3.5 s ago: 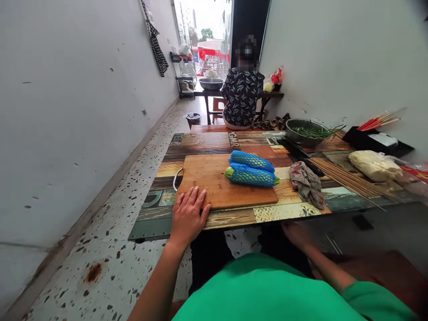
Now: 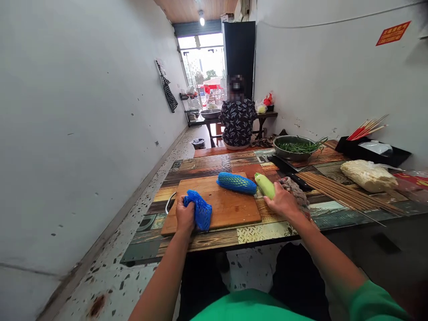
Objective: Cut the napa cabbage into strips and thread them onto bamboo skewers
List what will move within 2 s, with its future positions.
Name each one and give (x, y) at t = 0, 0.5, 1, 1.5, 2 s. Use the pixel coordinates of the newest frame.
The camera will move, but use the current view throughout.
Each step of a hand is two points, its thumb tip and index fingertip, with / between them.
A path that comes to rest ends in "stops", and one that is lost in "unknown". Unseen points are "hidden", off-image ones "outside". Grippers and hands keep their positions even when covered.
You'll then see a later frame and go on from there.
pale green zucchini: (237, 184) (234, 183) (215, 205) (232, 221) (218, 230)
blue foam net sleeve: (199, 210) (201, 220) (198, 194) (207, 195) (197, 183)
blue foam net sleeve: (237, 184) (232, 183) (215, 204) (224, 200) (214, 194)
left hand: (194, 200)/(188, 200) (200, 199)/(201, 198) (203, 188)/(196, 181) (215, 182)/(218, 191) (192, 175)/(196, 182)
right hand: (266, 196)/(275, 184) (241, 192)/(242, 175) (215, 220)/(222, 200) (220, 204)/(226, 192) (210, 203)/(212, 204)

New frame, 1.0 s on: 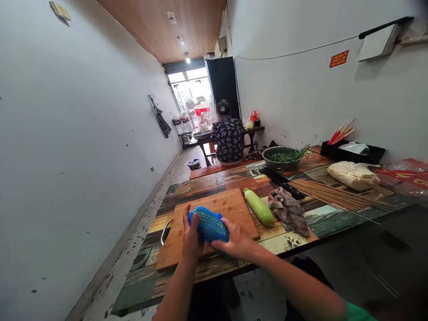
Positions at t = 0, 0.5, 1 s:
pale green zucchini: (211, 226) (219, 246) (187, 256)
blue foam net sleeve: (193, 218) (201, 218) (189, 206)
blue foam net sleeve: (211, 226) (209, 225) (182, 223)
left hand: (195, 212)/(190, 205) (207, 203)/(212, 212) (185, 199)/(190, 206)
right hand: (211, 243)/(218, 220) (214, 225)/(221, 212) (204, 226)/(207, 226)

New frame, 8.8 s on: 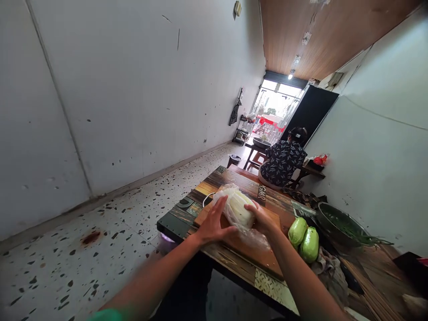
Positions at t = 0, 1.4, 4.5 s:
napa cabbage: (237, 208) (263, 223) (250, 218)
clear plastic bag: (241, 219) (193, 185) (101, 320)
left hand: (237, 230)/(228, 197) (180, 182)/(184, 184) outside
right hand: (244, 205)/(244, 198) (265, 231)/(272, 207) (163, 285)/(151, 283)

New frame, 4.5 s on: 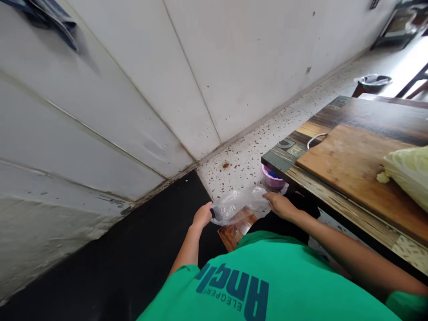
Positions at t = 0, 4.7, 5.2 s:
left hand: (215, 202)/(216, 203) (312, 234)/(310, 234) (289, 209)/(289, 213)
right hand: (270, 204)/(262, 200) outside outside

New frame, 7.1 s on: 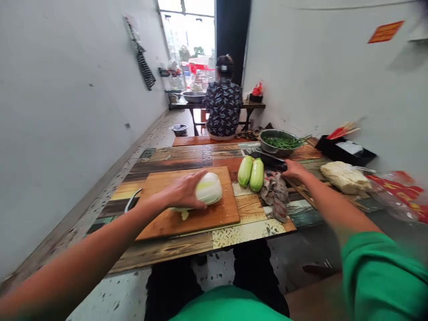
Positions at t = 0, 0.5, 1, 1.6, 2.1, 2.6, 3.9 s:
black-handled cleaver: (270, 161) (285, 160) (296, 144) (238, 187) (235, 185) (236, 186) hidden
left hand: (205, 206)/(208, 171) (208, 209)/(207, 171) (212, 208)/(207, 177) (217, 204)/(202, 184) (216, 203)/(203, 184) (216, 203)/(202, 184) (217, 203)/(206, 184)
right hand: (281, 174)/(283, 165) (303, 168)/(301, 167) (296, 171)/(295, 162) (249, 193)/(252, 197) stops

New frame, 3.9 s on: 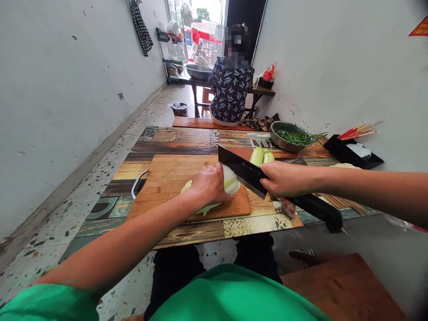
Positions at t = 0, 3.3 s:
napa cabbage: (215, 187) (200, 174)
left hand: (231, 195)/(219, 174) (191, 213)/(183, 186)

